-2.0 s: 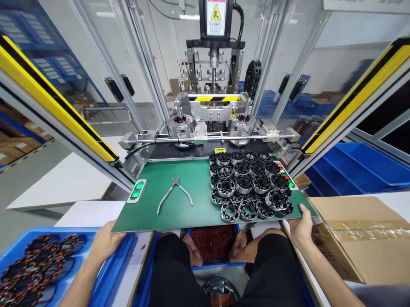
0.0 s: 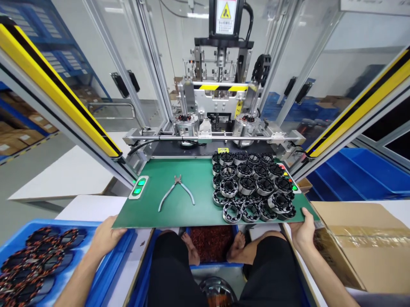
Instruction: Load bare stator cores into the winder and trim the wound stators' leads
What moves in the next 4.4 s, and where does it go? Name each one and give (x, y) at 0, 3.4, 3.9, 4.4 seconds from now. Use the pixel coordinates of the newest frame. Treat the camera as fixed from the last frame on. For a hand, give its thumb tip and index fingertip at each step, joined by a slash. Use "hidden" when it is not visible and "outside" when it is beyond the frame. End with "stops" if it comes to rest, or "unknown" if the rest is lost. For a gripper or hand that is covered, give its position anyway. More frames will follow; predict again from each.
left hand: (110, 224)/(113, 221) (117, 219)/(117, 219) stops

